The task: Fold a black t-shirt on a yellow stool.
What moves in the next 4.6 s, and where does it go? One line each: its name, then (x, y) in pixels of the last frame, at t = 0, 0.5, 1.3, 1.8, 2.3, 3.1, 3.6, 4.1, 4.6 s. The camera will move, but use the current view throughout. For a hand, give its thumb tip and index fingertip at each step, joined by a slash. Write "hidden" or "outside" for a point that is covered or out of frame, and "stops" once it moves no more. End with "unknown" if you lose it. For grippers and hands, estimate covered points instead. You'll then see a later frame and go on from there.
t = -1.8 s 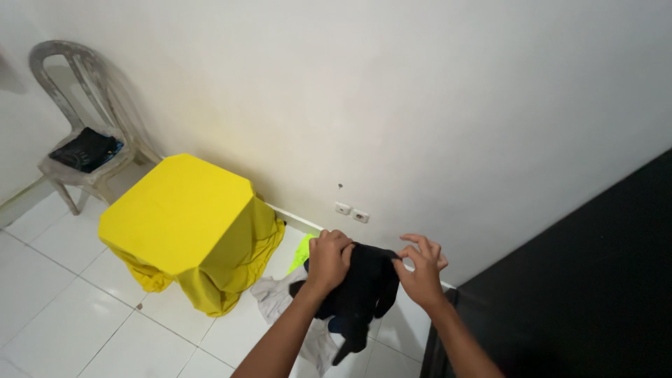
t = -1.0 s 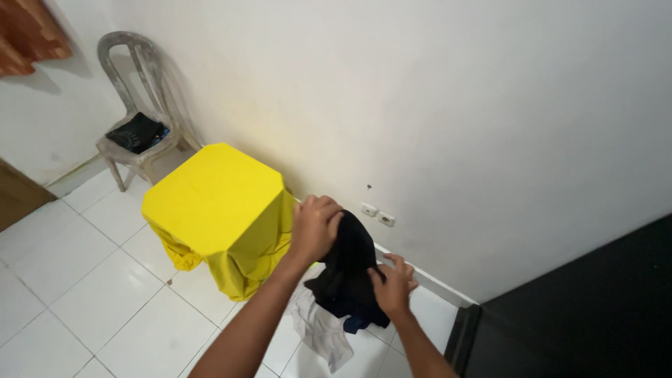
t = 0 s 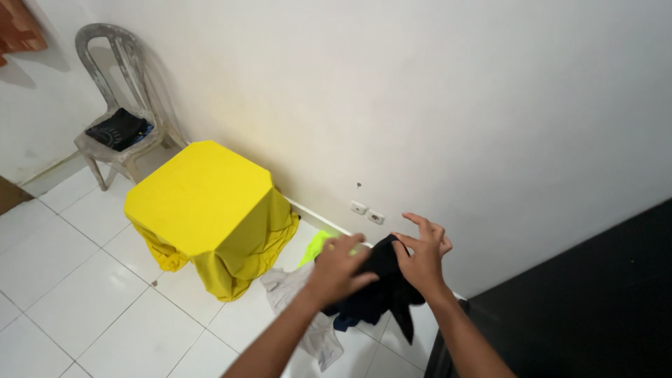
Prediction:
black t-shirt: (384, 283) (375, 290) (359, 296) (371, 259) (348, 283) (344, 272) (382, 272) (410, 290) (405, 293)
left hand: (370, 275)/(365, 248) (383, 268)/(387, 244) (373, 231)/(374, 224) (343, 214)/(343, 211) (362, 221)/(362, 214) (339, 236)/(337, 232) (364, 240)/(362, 234) (426, 248)/(426, 237) (431, 250)/(426, 248)
right hand: (394, 245)/(391, 238) (390, 241)/(389, 236) (363, 278)/(380, 268) (414, 245)/(414, 241) (359, 267)/(371, 259) (399, 228)/(396, 226) (418, 224)/(417, 224) (439, 231)/(439, 231) (445, 234)/(447, 235)

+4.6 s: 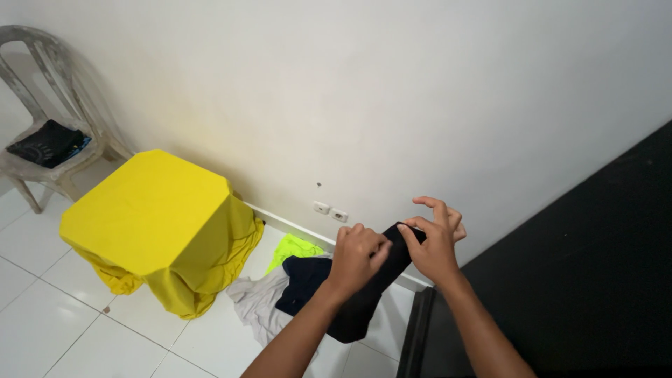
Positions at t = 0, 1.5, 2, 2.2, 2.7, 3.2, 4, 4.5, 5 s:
black t-shirt: (368, 292) (349, 311) (348, 284) (347, 284) (316, 309) (246, 275) (205, 258) (225, 254) (218, 250)
left hand: (389, 246)/(383, 245) (380, 257)/(373, 241) (353, 247)/(352, 235) (352, 244)/(353, 236) (327, 252)/(326, 246) (250, 227)/(250, 228) (216, 220)/(217, 217) (232, 215)/(234, 212) (233, 203)/(235, 200)
right hand: (401, 230)/(404, 230) (385, 244)/(382, 238) (390, 243)/(385, 238) (387, 243)/(386, 236) (349, 242)/(340, 236) (284, 224)/(262, 220) (251, 221)/(231, 215) (262, 213)/(257, 197) (243, 206)/(246, 203)

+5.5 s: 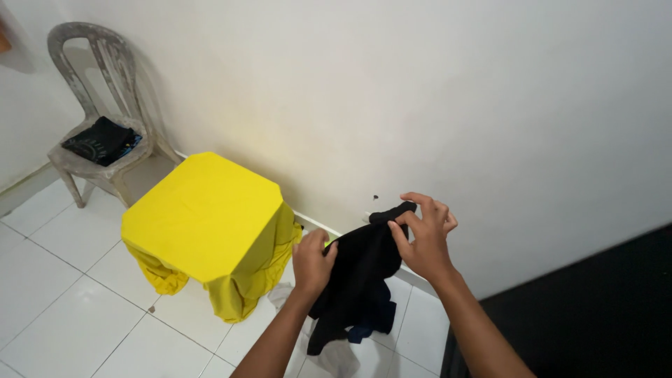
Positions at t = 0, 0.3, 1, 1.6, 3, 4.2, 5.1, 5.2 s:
black t-shirt: (355, 271) (369, 279) (400, 281) (408, 283) (373, 284) (354, 270) (333, 258) (328, 259)
left hand: (337, 245)/(329, 244) (357, 257)/(353, 249) (387, 259)/(378, 252) (379, 243)/(381, 240) (373, 246)/(361, 246) (344, 240)/(347, 226) (300, 214)/(300, 209) (289, 213)/(289, 207)
right hand: (392, 226)/(397, 229) (396, 231)/(402, 234) (433, 241)/(438, 245) (475, 256)/(482, 258) (395, 241)/(398, 244) (396, 250)/(395, 247) (407, 265)/(406, 257) (409, 261)/(407, 252)

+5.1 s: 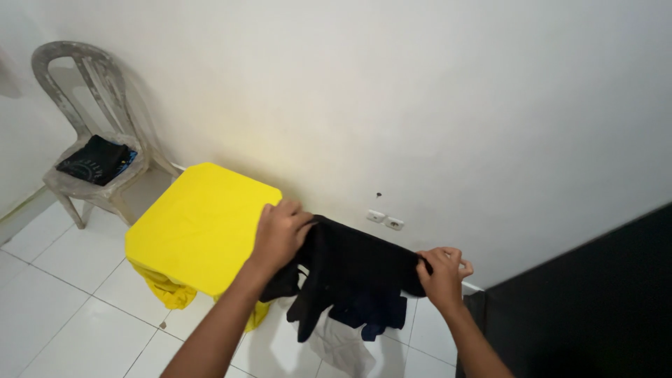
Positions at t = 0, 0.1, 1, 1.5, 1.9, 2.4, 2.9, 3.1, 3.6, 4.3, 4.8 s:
black t-shirt: (346, 265) (342, 266) (325, 290) (304, 358) outside outside (22, 347) outside (8, 304) (10, 238) outside
left hand: (312, 225)/(312, 219) (301, 225)/(300, 218) (242, 242)/(248, 232) (205, 296)/(214, 280) (151, 320)/(158, 306) outside outside outside outside outside outside
right hand: (420, 265)/(418, 257) (421, 261)/(419, 253) (429, 282)/(425, 270) (413, 336)/(413, 333) (384, 352)/(388, 346) (275, 332)/(279, 322) (174, 304)/(170, 301) (158, 295)/(152, 290) (165, 254)/(162, 246) (154, 225)/(145, 213) (90, 209)/(85, 196)

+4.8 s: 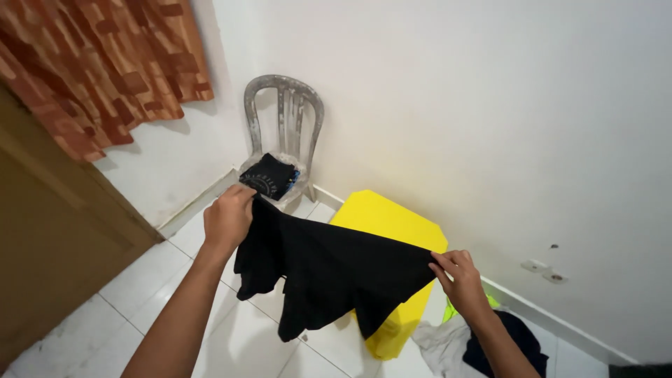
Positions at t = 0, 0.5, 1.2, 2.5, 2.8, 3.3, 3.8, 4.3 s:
black t-shirt: (331, 268) (307, 253) (284, 236) (366, 145) (387, 162) (384, 194) (387, 203) (391, 214)
left hand: (250, 197)/(256, 192) (210, 182)/(215, 178) (182, 167)/(187, 164) (315, 75)/(316, 72) (335, 95)/(336, 92) (333, 136)/(335, 135) (336, 152)/(337, 150) (352, 178)/(354, 173)
right hand: (433, 265)/(434, 253) (391, 241)/(394, 236) (361, 208)/(363, 206) (442, 109)/(444, 108) (455, 126)/(458, 126) (452, 175)/(456, 175) (459, 212)/(462, 212) (484, 233)/(487, 231)

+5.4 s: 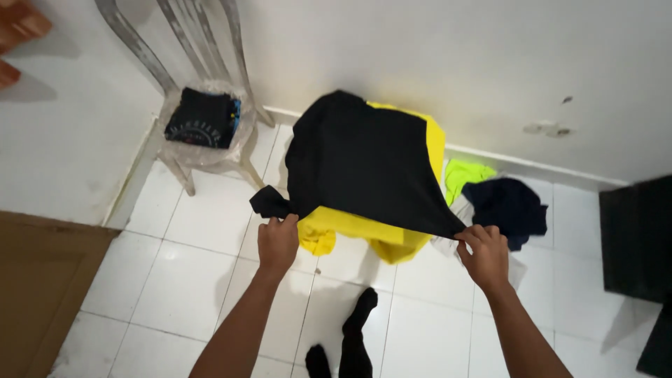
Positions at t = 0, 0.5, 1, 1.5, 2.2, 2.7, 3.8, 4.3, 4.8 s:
black t-shirt: (359, 163) (360, 178) (365, 178) stops
left hand: (294, 224)/(295, 218) (307, 275)/(303, 271) (325, 287)/(318, 264) (369, 296)/(358, 264) (409, 255)/(395, 220) (389, 190)/(370, 163) (466, 161)/(441, 147) (465, 177)/(444, 167) (461, 163)/(445, 154)
right hand: (461, 245)/(458, 236) (434, 291)/(434, 269) (452, 300)/(456, 269) (542, 291)/(558, 252) (577, 243)/(587, 202) (537, 156)/(535, 119) (552, 109)/(540, 85) (506, 127)/(496, 110) (464, 136)/(456, 118)

